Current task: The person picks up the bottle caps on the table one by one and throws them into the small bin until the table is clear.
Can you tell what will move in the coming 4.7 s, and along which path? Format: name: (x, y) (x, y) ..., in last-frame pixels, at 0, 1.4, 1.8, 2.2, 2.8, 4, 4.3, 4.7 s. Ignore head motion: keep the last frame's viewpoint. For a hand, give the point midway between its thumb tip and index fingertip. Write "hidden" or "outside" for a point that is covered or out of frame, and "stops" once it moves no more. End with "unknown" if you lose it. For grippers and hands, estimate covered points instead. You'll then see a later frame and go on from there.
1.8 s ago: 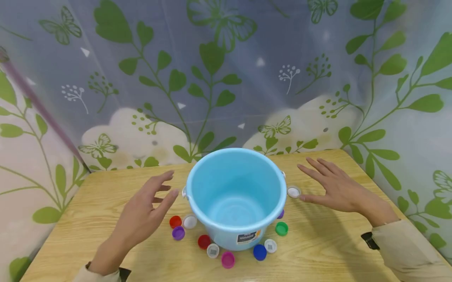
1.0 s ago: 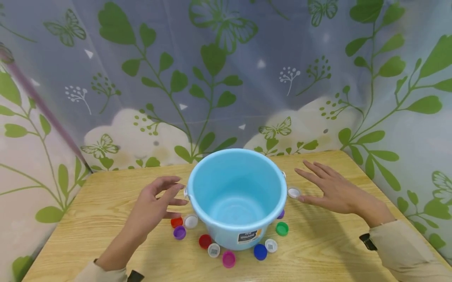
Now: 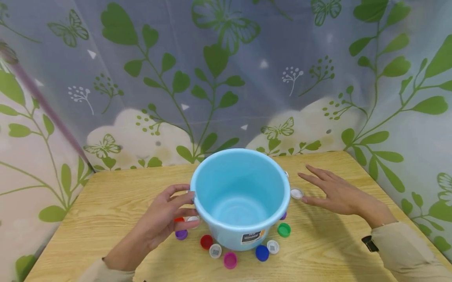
white bottle cap: (297, 193) (297, 194) (298, 193) (298, 193) (305, 181) (268, 163) (253, 169) (239, 180)
right hand: (297, 184) (287, 190) (288, 191) (289, 191) (297, 177) (262, 162) (248, 168) (235, 178)

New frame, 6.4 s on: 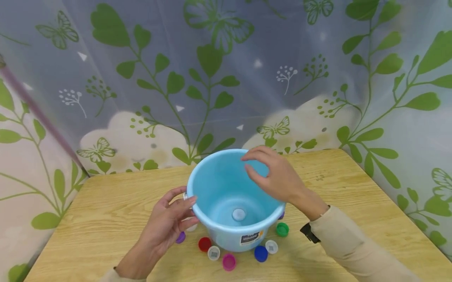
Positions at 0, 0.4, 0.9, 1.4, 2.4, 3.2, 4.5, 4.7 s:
purple bottle cap: (282, 215) (282, 215) (282, 215) (284, 208) (290, 194) (283, 159) (239, 181) (239, 182)
right hand: (244, 163) (281, 155) (270, 202) (267, 203) (280, 192) (277, 158) (235, 181) (235, 182)

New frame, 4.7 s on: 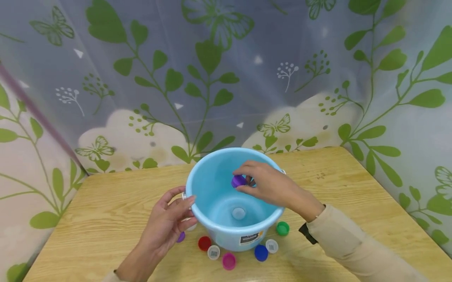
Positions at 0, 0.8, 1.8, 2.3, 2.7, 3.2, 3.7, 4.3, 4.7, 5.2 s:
green bottle cap: (282, 228) (282, 228) (282, 228) (282, 228) (283, 228) (286, 226) (303, 196) (287, 160) (260, 161) (244, 171)
right hand: (235, 181) (241, 166) (281, 194) (275, 227) (276, 227) (278, 223) (295, 196) (281, 159) (256, 161) (240, 172)

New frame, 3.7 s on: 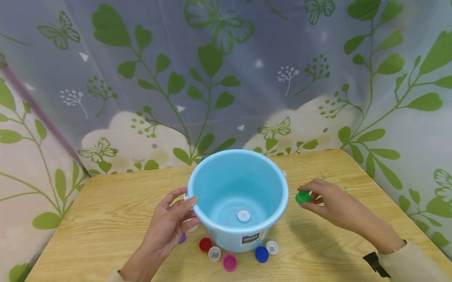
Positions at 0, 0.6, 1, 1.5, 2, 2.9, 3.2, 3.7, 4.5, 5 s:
green bottle cap: (303, 197) (288, 161) (261, 163) (245, 173) (242, 180) (225, 204) stops
right hand: (295, 197) (282, 161) (256, 163) (241, 173) (238, 181) (238, 180) (244, 169) (274, 163) (273, 232) (265, 245)

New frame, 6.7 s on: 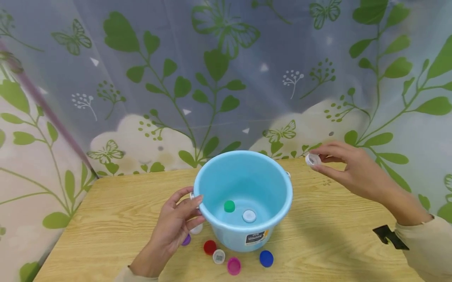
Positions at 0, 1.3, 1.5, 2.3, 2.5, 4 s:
white bottle cap with QR code: (313, 161) (244, 170) (244, 170) (241, 205) stops
right hand: (307, 162) (241, 170) (241, 171) (243, 175) (244, 171) (269, 255)

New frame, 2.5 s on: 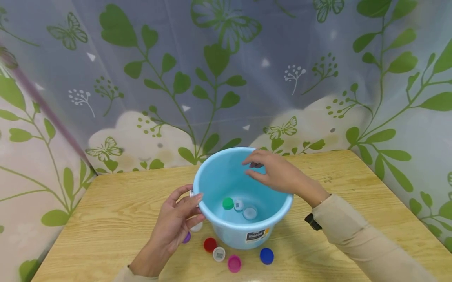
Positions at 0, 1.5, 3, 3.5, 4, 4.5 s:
blue bottle cap: (266, 255) (266, 255) (282, 255) (289, 217) (261, 172) (248, 175)
right hand: (244, 169) (270, 253) (277, 255) (287, 218) (260, 177) (245, 175)

